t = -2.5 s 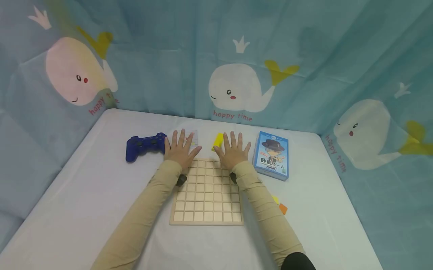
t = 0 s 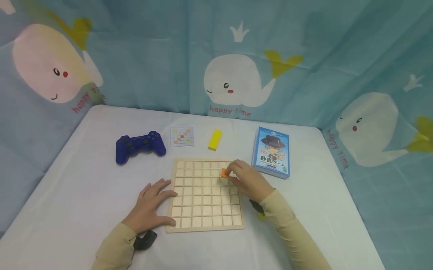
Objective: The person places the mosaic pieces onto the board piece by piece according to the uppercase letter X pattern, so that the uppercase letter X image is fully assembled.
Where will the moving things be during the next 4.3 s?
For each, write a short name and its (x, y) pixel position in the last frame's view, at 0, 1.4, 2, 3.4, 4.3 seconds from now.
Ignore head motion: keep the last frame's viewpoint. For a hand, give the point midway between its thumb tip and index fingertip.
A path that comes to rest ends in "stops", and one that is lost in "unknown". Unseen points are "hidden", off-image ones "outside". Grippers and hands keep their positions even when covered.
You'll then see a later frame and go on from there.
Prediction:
orange square mosaic tile: (224, 173) (187, 175) stops
left hand: (171, 211) (172, 209) (174, 186) (173, 185) unknown
right hand: (224, 179) (184, 178) (183, 178) (276, 206) (270, 202)

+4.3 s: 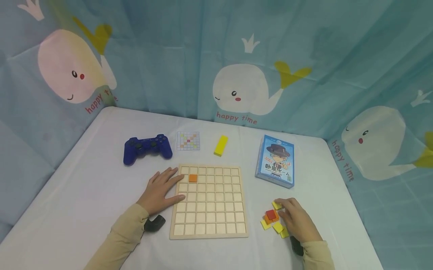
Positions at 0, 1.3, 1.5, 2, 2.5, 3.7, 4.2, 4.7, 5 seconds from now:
yellow square mosaic tile: (277, 205) (247, 176) (237, 172) (227, 179) stops
right hand: (274, 210) (245, 182) (236, 177) (225, 181) (225, 181) (251, 193) (277, 227) (277, 233) (274, 229)

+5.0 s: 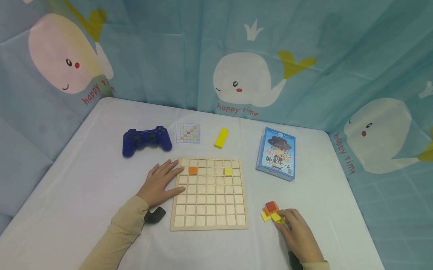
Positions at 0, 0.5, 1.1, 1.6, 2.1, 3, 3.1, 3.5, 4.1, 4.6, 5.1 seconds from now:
yellow square mosaic tile: (281, 221) (275, 211) (279, 211) (268, 189) (217, 177) (200, 180) stops
red square mosaic tile: (271, 205) (271, 205) (271, 205) (271, 205) (271, 205) (271, 205) (271, 205) (271, 205) (267, 200) stops
right hand: (274, 223) (269, 212) (276, 214) (266, 195) (217, 182) (197, 184) (198, 184) (198, 184) (224, 185) (261, 199) (262, 200)

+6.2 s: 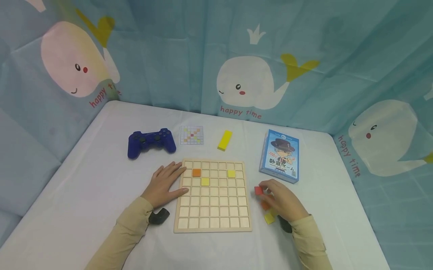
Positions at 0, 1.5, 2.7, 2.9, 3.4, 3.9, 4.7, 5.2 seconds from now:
red square mosaic tile: (258, 191) (223, 182) stops
orange square mosaic tile: hidden hidden hidden hidden (270, 199) (270, 200) (266, 194) (232, 186)
right hand: (256, 194) (220, 185) (226, 182) (244, 187) (267, 205) (267, 204) (264, 198) (230, 192)

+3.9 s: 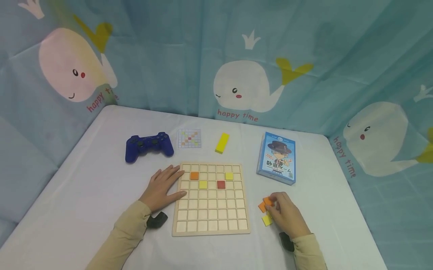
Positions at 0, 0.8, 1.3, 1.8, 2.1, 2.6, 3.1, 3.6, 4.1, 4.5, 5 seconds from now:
orange square mosaic tile: (267, 201) (264, 196) (230, 188) (216, 190) (213, 192) stops
right hand: (265, 205) (262, 199) (228, 194) (213, 195) (209, 196) (208, 197) (208, 196) (213, 195) (256, 204) (266, 217) (268, 215)

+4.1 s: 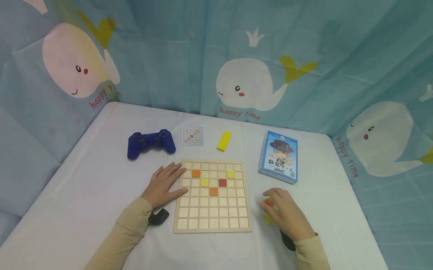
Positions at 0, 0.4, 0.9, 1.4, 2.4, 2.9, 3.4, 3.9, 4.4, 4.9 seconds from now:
yellow square mosaic tile: (273, 212) (273, 212) (273, 211) (273, 210) (271, 206) (240, 191) (210, 194) (203, 200) stops
right hand: (258, 203) (267, 215) (269, 214) (272, 214) (269, 211) (240, 196) (209, 198) (200, 203) stops

